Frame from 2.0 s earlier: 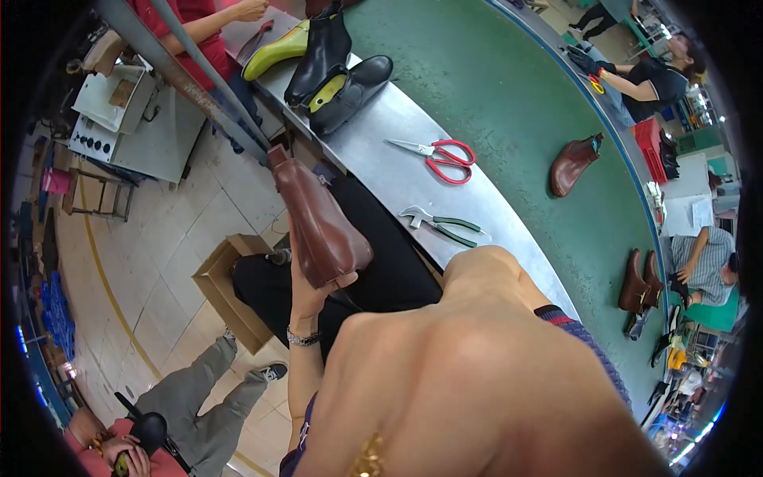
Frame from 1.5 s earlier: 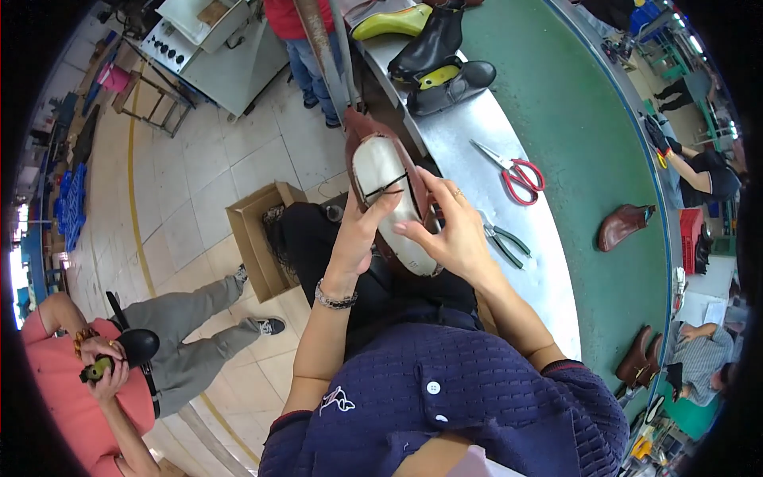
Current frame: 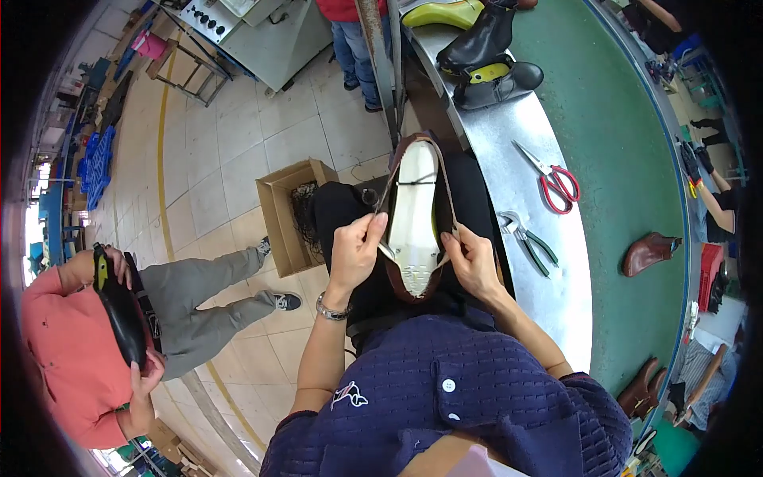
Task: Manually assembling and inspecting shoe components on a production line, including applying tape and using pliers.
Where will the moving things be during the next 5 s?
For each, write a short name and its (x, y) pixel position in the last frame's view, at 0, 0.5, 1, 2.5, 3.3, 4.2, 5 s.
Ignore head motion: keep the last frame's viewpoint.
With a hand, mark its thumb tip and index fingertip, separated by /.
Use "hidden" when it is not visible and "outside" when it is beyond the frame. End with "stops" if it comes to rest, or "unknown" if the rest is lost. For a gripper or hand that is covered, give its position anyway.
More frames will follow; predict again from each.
brown leather ankle boot on a last: (416, 218) (419, 222) (449, 265) (392, 255) (408, 262) stops
green-handled lasting pliers: (526, 238) (526, 238) (526, 238) (526, 238) (459, 291) (450, 297) (446, 295)
left hand: (383, 217)/(378, 237) (404, 230)/(405, 201) (461, 271)/(436, 237) (394, 226)/(386, 206) (404, 229)/(403, 223) (398, 224)/(402, 226) (390, 225)/(389, 210)
right hand: (446, 235)/(447, 237) (474, 256)/(457, 224) (482, 271)/(484, 268) (453, 281)/(445, 251) (444, 274)/(449, 302) (425, 279)/(449, 314) (425, 279)/(445, 314)

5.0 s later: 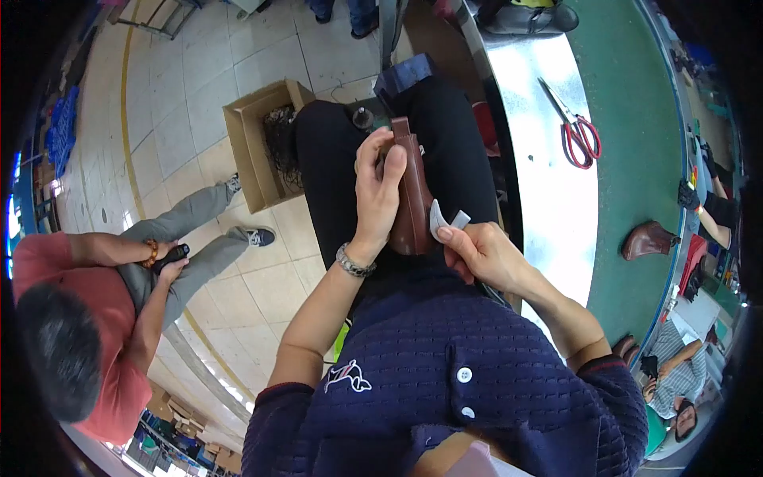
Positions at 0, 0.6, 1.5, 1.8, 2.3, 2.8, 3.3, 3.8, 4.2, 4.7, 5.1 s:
brown leather ankle boot on a last: (409, 197) (405, 151) (382, 166) (379, 170) (381, 172) (384, 169) (381, 171) (377, 177) stops
green-handled lasting pliers: (463, 248) (532, 228) (409, 136) (393, 120) (397, 117) (365, 56) (358, 82) (370, 97) (531, 145) (538, 160) (538, 160)
red-handled scissors: (573, 126) (573, 126) (573, 126) (573, 126) (573, 126) (573, 126) (573, 126) (573, 126) (573, 126) (569, 127) (570, 144)
thin black tie band: hidden (402, 197) (365, 132) (371, 138) (373, 142) (375, 141) (371, 136) (362, 141) (356, 136) (347, 132) (357, 127)
left hand: (394, 153)/(390, 134) (417, 209)/(382, 139) (338, 124)/(338, 99) (353, 103)/(359, 80) (353, 103)/(359, 82) (354, 101)/(356, 83) (346, 106)/(350, 83) (337, 107)/(345, 91) (354, 84)/(363, 75) (346, 166)/(340, 148) (346, 195)/(351, 216)
right hand: (440, 227)/(457, 269) (507, 215)/(492, 221) (427, 153)/(413, 107) (404, 130)/(402, 101) (416, 149)/(402, 95) (400, 100)/(372, 31) (396, 119)/(354, 57) (393, 130)/(369, 67) (516, 163)/(532, 131) (570, 153)/(582, 138) (568, 163)/(564, 161)

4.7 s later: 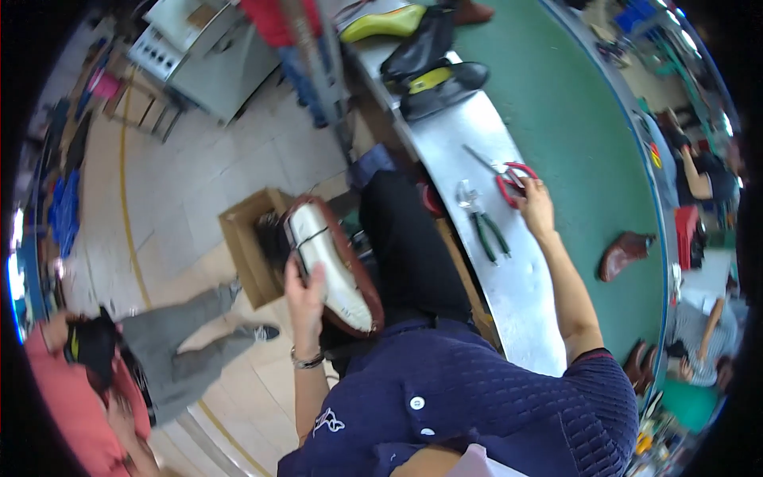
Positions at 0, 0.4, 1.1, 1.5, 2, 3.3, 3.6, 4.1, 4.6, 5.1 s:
brown leather ankle boot on a last: (333, 267) (338, 265) (345, 262) (343, 265) (342, 261) (363, 183) (366, 180) (373, 181) (364, 180) (358, 185)
green-handled lasting pliers: (480, 218) (480, 218) (480, 218) (480, 218) (480, 218) (429, 190) (417, 182) (407, 186) (415, 179) (408, 138)
red-handled scissors: (505, 176) (502, 193) (353, 289) (452, 231) (533, 203) (519, 204) stops
thin black tie band: (311, 237) (318, 232) (325, 230) (326, 233) (182, 270) hidden hidden hidden hidden hidden
left hand: (313, 264)/(309, 249) (318, 286)/(327, 302) (327, 288)/(330, 291) (319, 242)/(310, 232) (182, 275)/(176, 267) (367, 148)/(358, 145) (385, 206)/(345, 146) (385, 199)/(361, 156) (388, 201)/(367, 164) (391, 195)/(371, 159)
right hand: (517, 198)/(524, 180) (508, 210)/(509, 208) (373, 279)/(396, 312) (460, 239)/(464, 231) (537, 218)/(549, 206) (420, 203)/(415, 163) (410, 185)/(388, 148) (406, 199)/(403, 163) (426, 192)/(407, 159) (406, 163)/(401, 125)

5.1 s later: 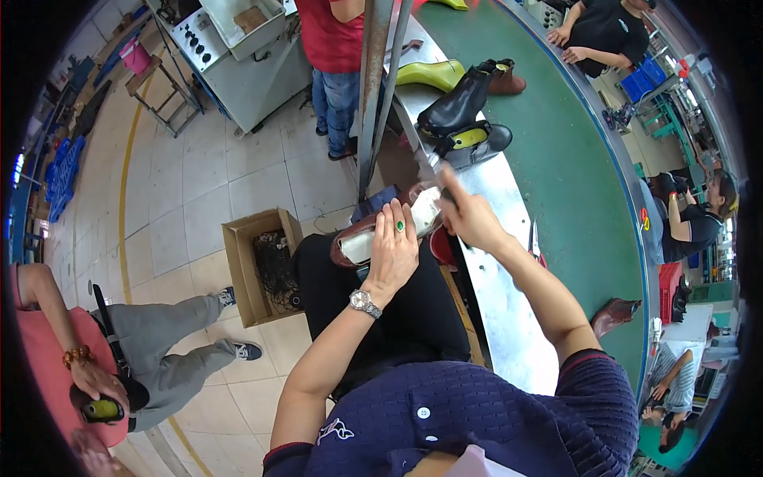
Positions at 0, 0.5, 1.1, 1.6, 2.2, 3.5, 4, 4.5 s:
brown leather ankle boot on a last: (387, 225) (386, 228) (386, 227) (394, 225) (391, 227) (388, 225) (383, 237) (352, 298)
green-handled lasting pliers: (446, 191) (443, 192) (427, 206) (433, 238) (422, 252) (373, 234) (387, 243) (389, 304)
left hand: (415, 239)/(405, 203) (408, 238)/(399, 209) (408, 239)/(402, 216) (390, 229)/(384, 206) (384, 250)/(377, 217) (363, 264)/(350, 230) (359, 266)/(347, 223) (344, 308)/(332, 298)
right hand: (437, 213)/(437, 177) (438, 208)/(434, 172) (430, 218)/(424, 175) (432, 242)/(422, 208) (424, 253)/(416, 224) (390, 248)/(378, 201) (400, 244)/(389, 205) (413, 316)/(402, 282)

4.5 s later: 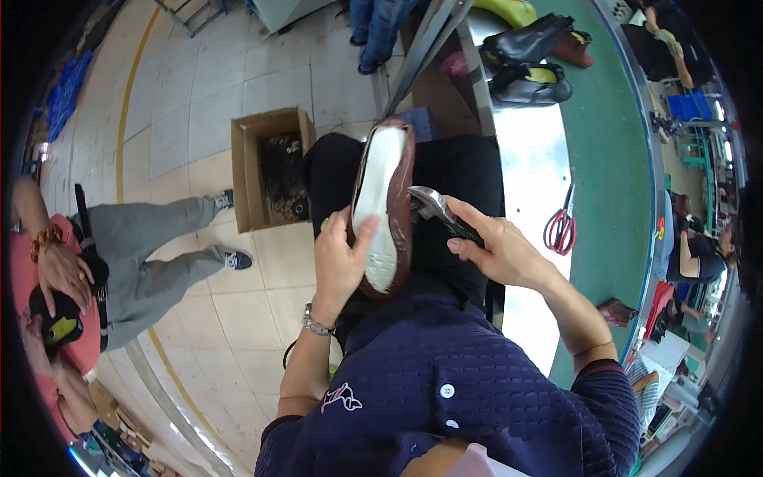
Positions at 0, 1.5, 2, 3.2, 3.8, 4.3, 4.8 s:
green-handled lasting pliers: (454, 221) (378, 166) (394, 168) (432, 242) (422, 246) (398, 230) (408, 216)
left hand: (374, 219)/(357, 206) (387, 192)/(380, 168) (381, 193)/(372, 165) unknown
right hand: (455, 244)/(448, 202) (412, 174)/(356, 142) (412, 187)/(368, 149) (459, 252)/(388, 252) (444, 250)/(382, 249) (430, 229)/(363, 204) (426, 239)/(389, 195)

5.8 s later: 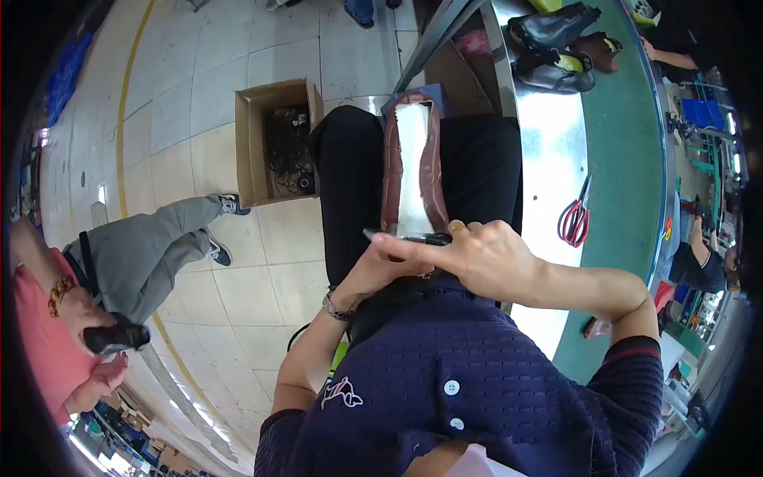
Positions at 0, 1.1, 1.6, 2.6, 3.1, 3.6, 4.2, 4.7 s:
brown leather ankle boot on a last: (412, 179) (423, 191) (449, 215) (411, 223) stops
green-handled lasting pliers: (429, 238) (483, 129) (490, 200) (470, 235) (478, 219) (494, 221) (491, 230) (543, 267)
black ankle boot on a yellow-green last: (117, 337) (117, 337) (117, 337) (117, 337) (117, 337) (99, 328) (168, 211) (577, 168)
left hand: (424, 271)/(428, 254) (442, 187)/(419, 135) (439, 280)/(424, 167) (380, 197)/(372, 168) (239, 254)/(218, 257) (133, 284)/(86, 306) (171, 224)/(130, 185) (571, 207)/(581, 217)
right hand: (448, 256)/(384, 241) (475, 157)/(470, 94) (453, 261)/(471, 198) (453, 286)/(466, 208) (492, 213)/(472, 201) (504, 214)/(484, 213) (497, 223)/(481, 219) (551, 230)/(563, 213)

